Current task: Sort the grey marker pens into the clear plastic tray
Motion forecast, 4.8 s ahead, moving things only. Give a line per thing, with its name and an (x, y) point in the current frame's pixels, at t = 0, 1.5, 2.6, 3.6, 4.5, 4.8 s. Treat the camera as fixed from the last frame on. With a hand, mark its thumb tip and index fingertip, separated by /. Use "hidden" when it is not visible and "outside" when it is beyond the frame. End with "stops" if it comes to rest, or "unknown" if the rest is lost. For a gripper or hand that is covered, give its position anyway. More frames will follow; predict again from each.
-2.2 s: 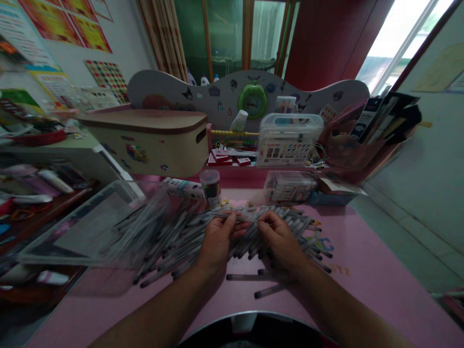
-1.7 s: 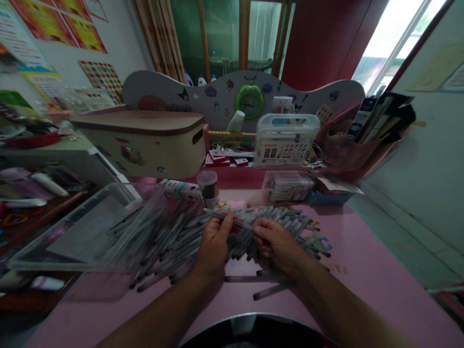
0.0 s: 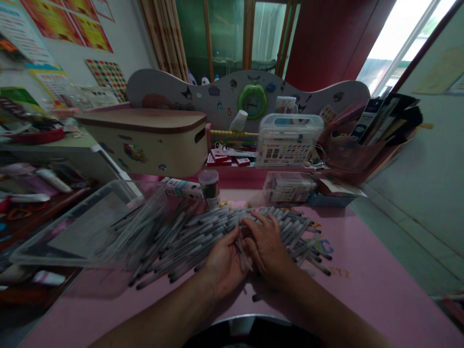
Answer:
grey marker pen: (247, 280) (247, 280) (246, 227) (239, 218) stops
right hand: (248, 237)/(240, 223) (261, 224)/(254, 220) (252, 231)/(247, 237) (246, 233)/(235, 237) (246, 233)/(240, 245) (245, 233)/(238, 247)

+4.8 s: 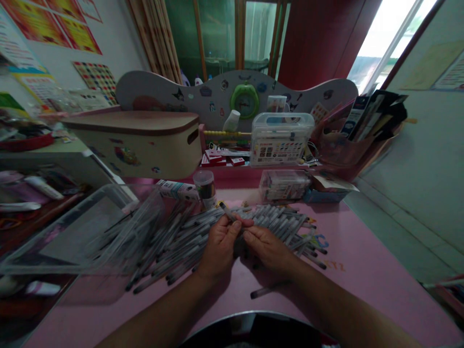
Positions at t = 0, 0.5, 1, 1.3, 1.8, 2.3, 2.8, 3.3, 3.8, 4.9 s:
grey marker pen: (232, 217) (224, 243) (222, 250) (234, 221) (235, 221) (236, 224) (235, 223) (235, 223) (224, 221) (225, 242)
left hand: (242, 221)/(241, 221) (237, 221)/(237, 213) (241, 234)/(243, 233) (239, 226)/(240, 216) (228, 218)/(231, 219) (229, 218)/(231, 220) (228, 217)/(230, 219) (228, 217)/(230, 220) (221, 215)/(224, 218) (230, 220)/(234, 222)
right hand: (241, 232)/(235, 247) (254, 215)/(256, 228) (251, 221)/(260, 239) (258, 213)/(263, 229) (256, 218)/(256, 224) (255, 217)/(258, 231) (253, 222)/(257, 229) (253, 220)/(256, 226) (256, 230)/(259, 226) (248, 239)/(246, 243)

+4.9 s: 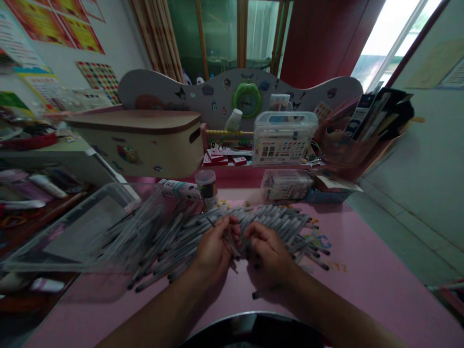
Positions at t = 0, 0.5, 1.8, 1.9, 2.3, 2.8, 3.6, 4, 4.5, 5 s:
grey marker pen: (226, 242) (238, 249) hidden hidden hidden hidden hidden hidden hidden hidden
grey marker pen: (261, 293) hidden (267, 292) (265, 286) (267, 250) (250, 224) (240, 227) (239, 226) (239, 225) (229, 222)
left hand: (231, 220)/(236, 222) (244, 235)/(247, 234) (132, 202)/(131, 201) (130, 200)/(131, 192) (235, 245)/(241, 235) (257, 225)/(257, 222) (249, 226)/(251, 231) (249, 226)/(253, 229) (249, 223)/(253, 225) (238, 213)/(240, 219)
right hand: (250, 239)/(248, 243) (238, 244)/(234, 242) (264, 289)/(263, 290) (262, 285)/(263, 285) (261, 235)/(261, 237) (260, 216)/(255, 220) (248, 234)/(241, 245) (246, 234)/(235, 241) (245, 233)/(230, 226) (257, 217)/(251, 225)

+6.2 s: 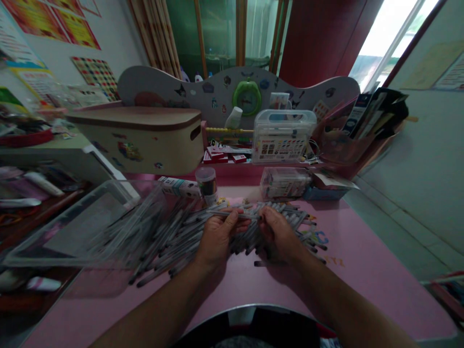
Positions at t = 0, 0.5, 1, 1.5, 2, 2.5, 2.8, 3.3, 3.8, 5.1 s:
grey marker pen: (239, 216) (240, 216) (239, 215) (241, 216) (239, 218) (227, 212) (184, 202) (230, 240) (244, 247) hidden
left hand: (243, 211)/(242, 212) (241, 211)/(240, 213) (240, 211)/(239, 213) (240, 210)/(239, 213) (240, 210)/(239, 213) (231, 209)/(233, 215) (189, 193)/(195, 196) (230, 210)/(234, 223) (250, 229)/(257, 225) unknown
right hand: (262, 210)/(262, 223) (259, 213)/(263, 228) (257, 214)/(259, 223) (258, 213)/(255, 224) (256, 213)/(259, 230) (256, 219)/(253, 224) (259, 216)/(264, 224) (254, 221)/(254, 232) (255, 226)/(248, 210) (265, 259)/(263, 260)

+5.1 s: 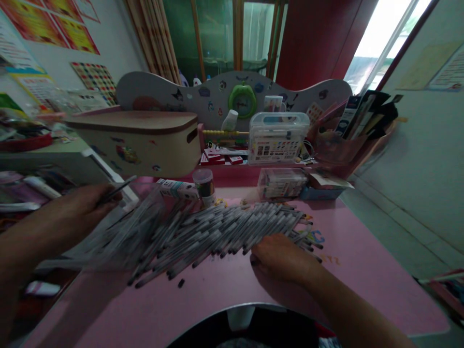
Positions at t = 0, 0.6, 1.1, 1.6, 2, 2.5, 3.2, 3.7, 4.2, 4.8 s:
grey marker pen: (258, 260) (264, 251) (241, 218) (234, 225) (234, 226) (232, 225) (226, 223) (219, 249) (232, 222) (230, 221)
right hand: (262, 259)/(261, 260) (260, 224)/(260, 227) (255, 215)/(251, 216) (240, 235)/(228, 236) (239, 235)/(226, 236) (239, 238)/(235, 246) (247, 223)/(245, 229) (250, 217)/(256, 235) (252, 214)/(258, 228) (250, 220)/(252, 225)

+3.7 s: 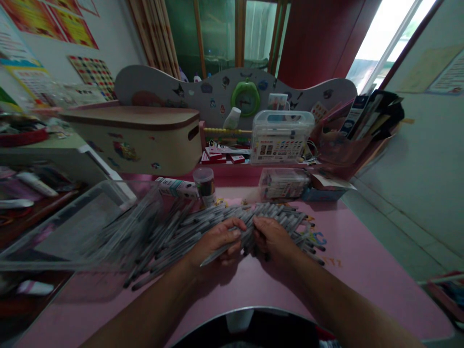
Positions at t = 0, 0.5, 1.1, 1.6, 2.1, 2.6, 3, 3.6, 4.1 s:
grey marker pen: (220, 251) (233, 223) (232, 222) (232, 223) (232, 222) (227, 221) (210, 215) (177, 207) (224, 258)
left hand: (241, 231)/(243, 229) (234, 217)/(237, 217) (230, 217)/(232, 219) (230, 218)/(231, 220) (229, 216)/(230, 219) (227, 216)/(230, 219) (212, 209)/(219, 215) (183, 197)/(187, 198) (230, 221)/(233, 230)
right hand: (252, 218)/(258, 236) (254, 215)/(260, 229) (252, 221)/(253, 226) (251, 218)/(256, 237) (252, 220)/(253, 224) (253, 215)/(250, 230) (255, 232)/(253, 228) (267, 216)/(273, 223) unknown

